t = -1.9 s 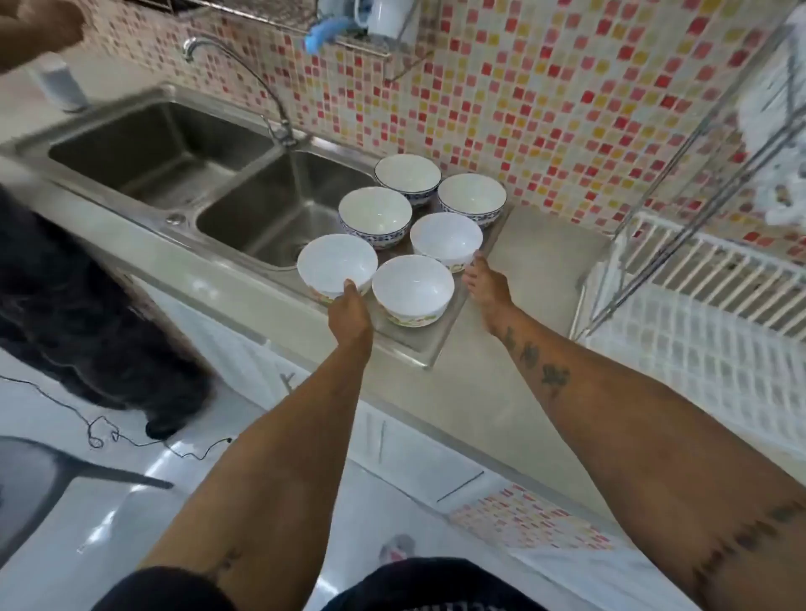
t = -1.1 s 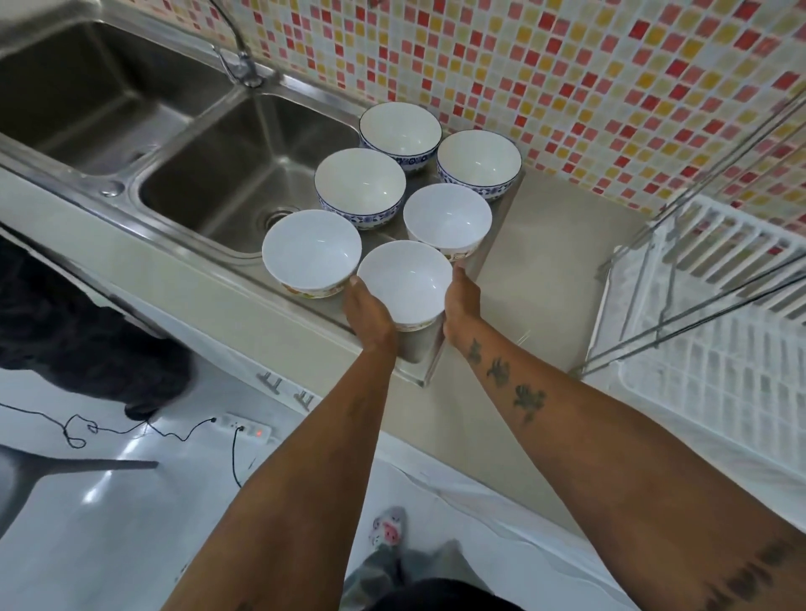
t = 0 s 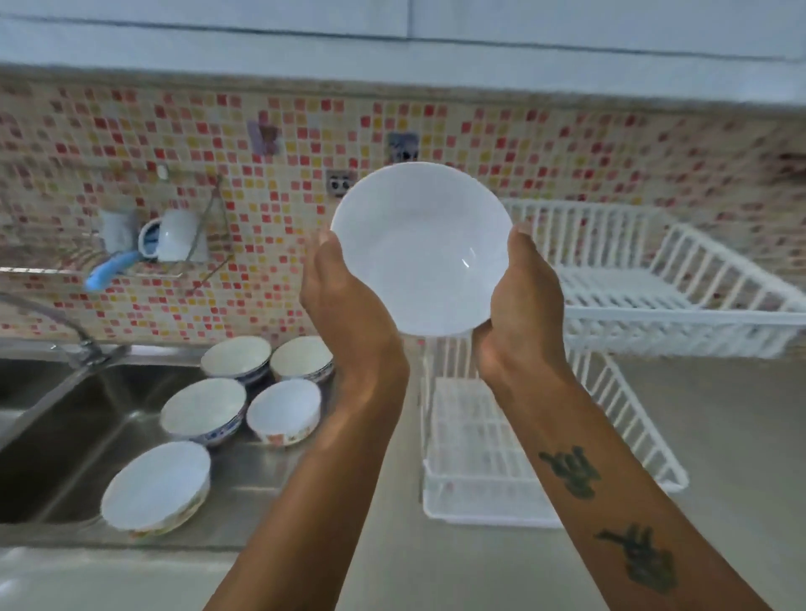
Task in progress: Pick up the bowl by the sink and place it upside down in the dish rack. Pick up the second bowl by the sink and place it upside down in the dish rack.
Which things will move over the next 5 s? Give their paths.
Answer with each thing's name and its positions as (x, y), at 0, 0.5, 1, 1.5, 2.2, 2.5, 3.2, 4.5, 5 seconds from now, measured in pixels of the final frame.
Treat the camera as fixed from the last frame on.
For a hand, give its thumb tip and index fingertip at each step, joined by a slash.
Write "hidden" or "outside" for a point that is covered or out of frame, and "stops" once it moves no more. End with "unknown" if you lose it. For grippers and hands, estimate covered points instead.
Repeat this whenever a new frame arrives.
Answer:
white bowl with colorful print: (422, 249) (743, 174) (695, 198) (641, 267) (619, 289) (615, 291) stops
white bowl with colorful print: (156, 488) (156, 488) (156, 488) (156, 488) (156, 488) (156, 488) (156, 488) (156, 488) (176, 485)
left hand: (324, 235)/(329, 220) (645, 136)/(706, 125) (748, 158)/(685, 180) (684, 291)/(621, 245) (652, 238)/(591, 239) (641, 254)/(591, 247) (598, 169)/(568, 168) (21, 452)/(92, 467) (76, 472)/(135, 469)
right hand: (509, 231)/(476, 236) outside (782, 158)/(739, 161) (680, 277)/(647, 245) (665, 271)/(638, 230) (654, 272)/(628, 260) (614, 194)/(605, 165) (202, 400)/(224, 414) (198, 430)/(184, 454)

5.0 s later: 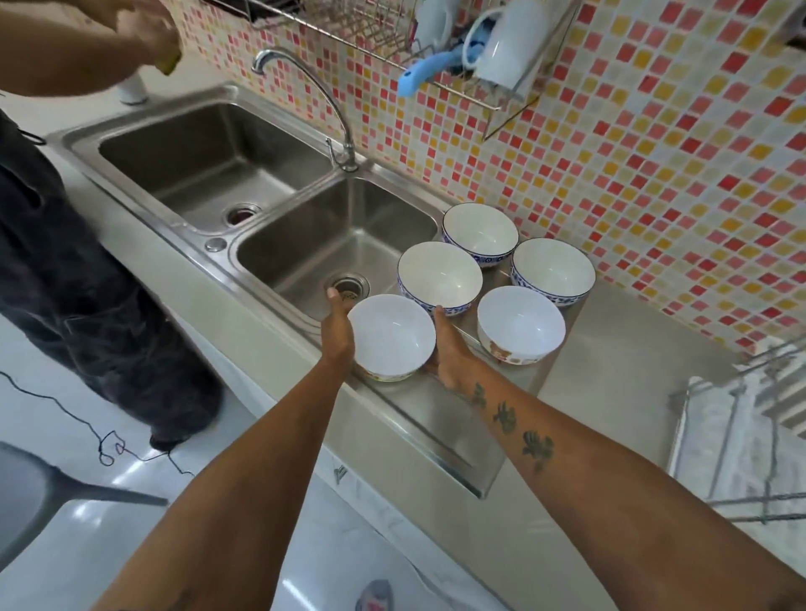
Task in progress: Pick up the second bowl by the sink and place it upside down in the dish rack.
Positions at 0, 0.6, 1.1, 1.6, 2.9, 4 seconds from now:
left hand: (332, 289)/(370, 308) (332, 294)/(369, 305) (672, 72)/(748, 103) unknown
right hand: (435, 305)/(410, 316) (447, 297)/(420, 308) outside unknown

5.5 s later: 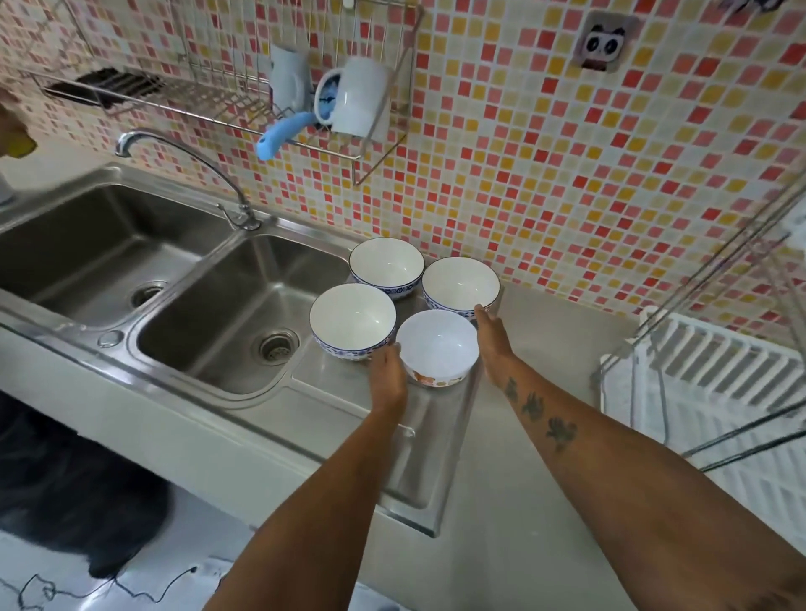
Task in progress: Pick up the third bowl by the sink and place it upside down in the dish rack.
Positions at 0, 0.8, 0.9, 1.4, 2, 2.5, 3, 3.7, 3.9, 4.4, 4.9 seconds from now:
white bowl with cartoon print: (437, 348) (435, 348) (440, 345) (503, 271) hidden hidden outside outside outside outside outside
left hand: (396, 353)/(409, 361) (406, 345)/(399, 335) (407, 342)/(402, 331) (426, 259)/(432, 235) unknown
right hand: (476, 305)/(478, 308) (475, 338)/(465, 332) (481, 336)/(472, 329) (575, 258)/(569, 233) unknown

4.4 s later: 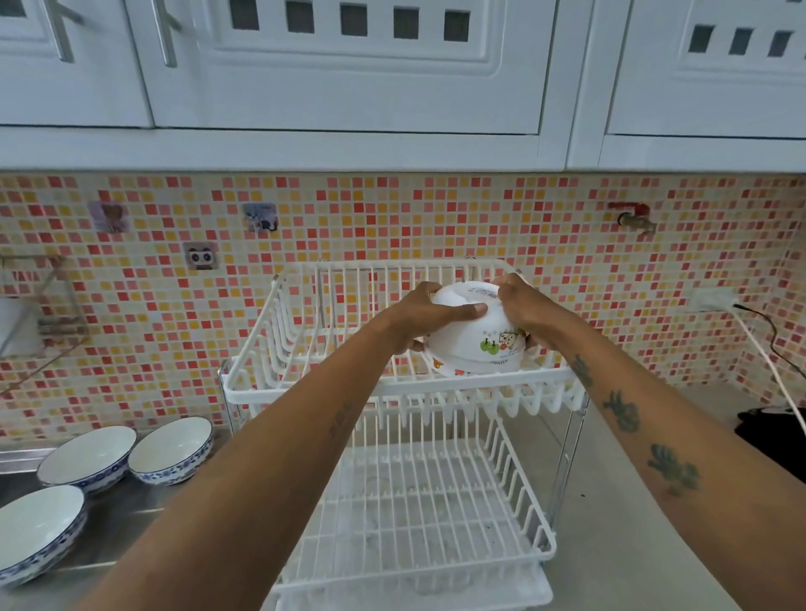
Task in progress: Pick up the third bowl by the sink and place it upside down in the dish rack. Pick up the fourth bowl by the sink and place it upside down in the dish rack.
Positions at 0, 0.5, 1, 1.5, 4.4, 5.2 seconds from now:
blue floral patterned bowl: (38, 533) (38, 533) (38, 533) (38, 533) (250, 193) (348, 323)
left hand: (480, 304)/(445, 289) (416, 266)/(395, 285) (56, 259)/(127, 281) outside (153, 131)/(264, 169) (342, 332)/(340, 290)
right hand: (502, 285)/(491, 284) (431, 255)/(435, 254) (102, 219)/(94, 240) (9, 411)/(37, 424) (298, 106)/(263, 85) (362, 352)/(343, 289)

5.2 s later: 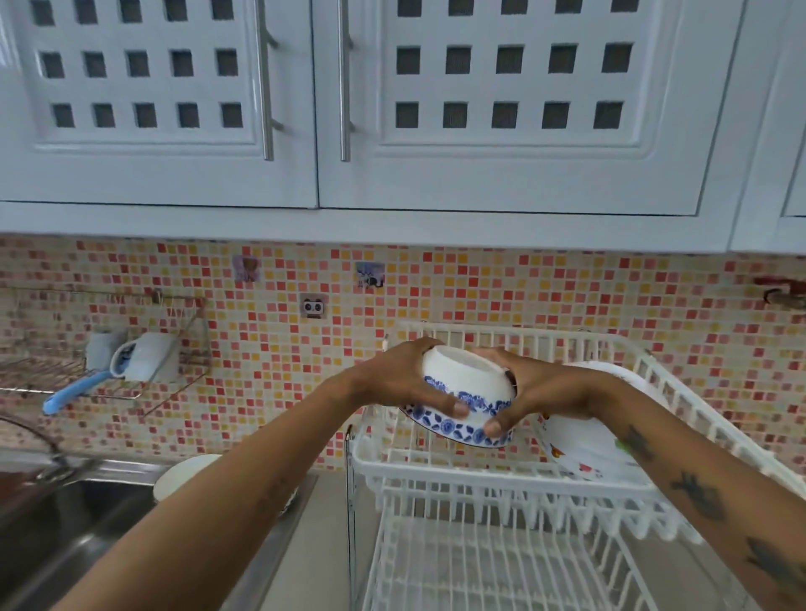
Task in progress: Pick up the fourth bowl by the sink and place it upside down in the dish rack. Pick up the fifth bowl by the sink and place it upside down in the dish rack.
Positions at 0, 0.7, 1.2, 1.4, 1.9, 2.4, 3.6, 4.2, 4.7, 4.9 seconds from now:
blue floral patterned bowl: (462, 396) (461, 423) (458, 434) stops
blue floral patterned bowl: (268, 491) (268, 491) (268, 491) (268, 491) (268, 491) (268, 491) (272, 488) (240, 425) (298, 389) (329, 370)
left hand: (466, 410)/(456, 360) (461, 454)/(451, 384) (398, 359)/(396, 316) (291, 348)/(298, 349) (174, 421)/(187, 448) (189, 475)/(198, 488) (229, 485)/(241, 486) (186, 420)/(202, 415) unknown
right hand: (483, 434)/(459, 359) (489, 462)/(466, 373) (434, 382)/(427, 291) (292, 338)/(318, 273) (196, 408)/(232, 404) (279, 434)/(289, 453) (302, 469)/(301, 463) (283, 408)/(275, 391) unknown

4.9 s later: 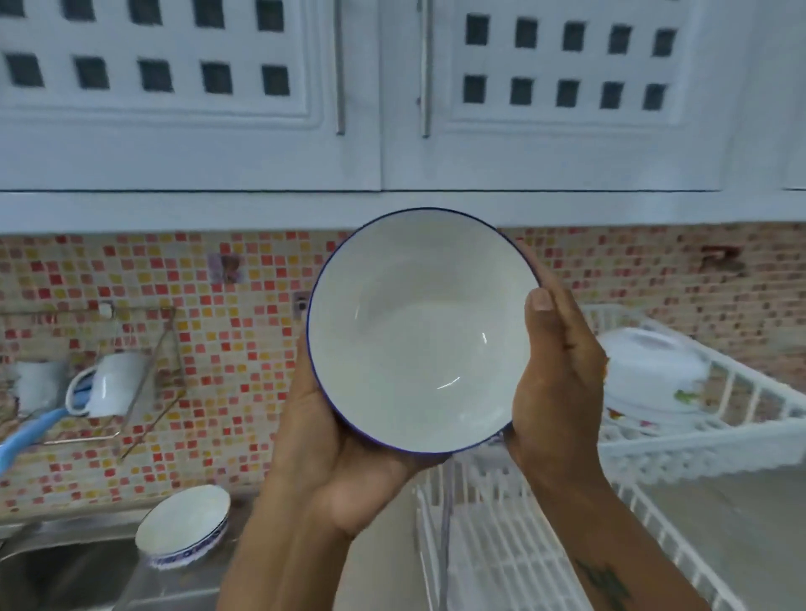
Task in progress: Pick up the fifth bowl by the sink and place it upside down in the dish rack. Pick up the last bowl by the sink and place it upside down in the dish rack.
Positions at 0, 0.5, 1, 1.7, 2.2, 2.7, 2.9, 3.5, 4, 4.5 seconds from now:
blue floral patterned bowl: (393, 367) (540, 280) (536, 344) (518, 381) (516, 380) (515, 382) (515, 382) hidden hidden hidden

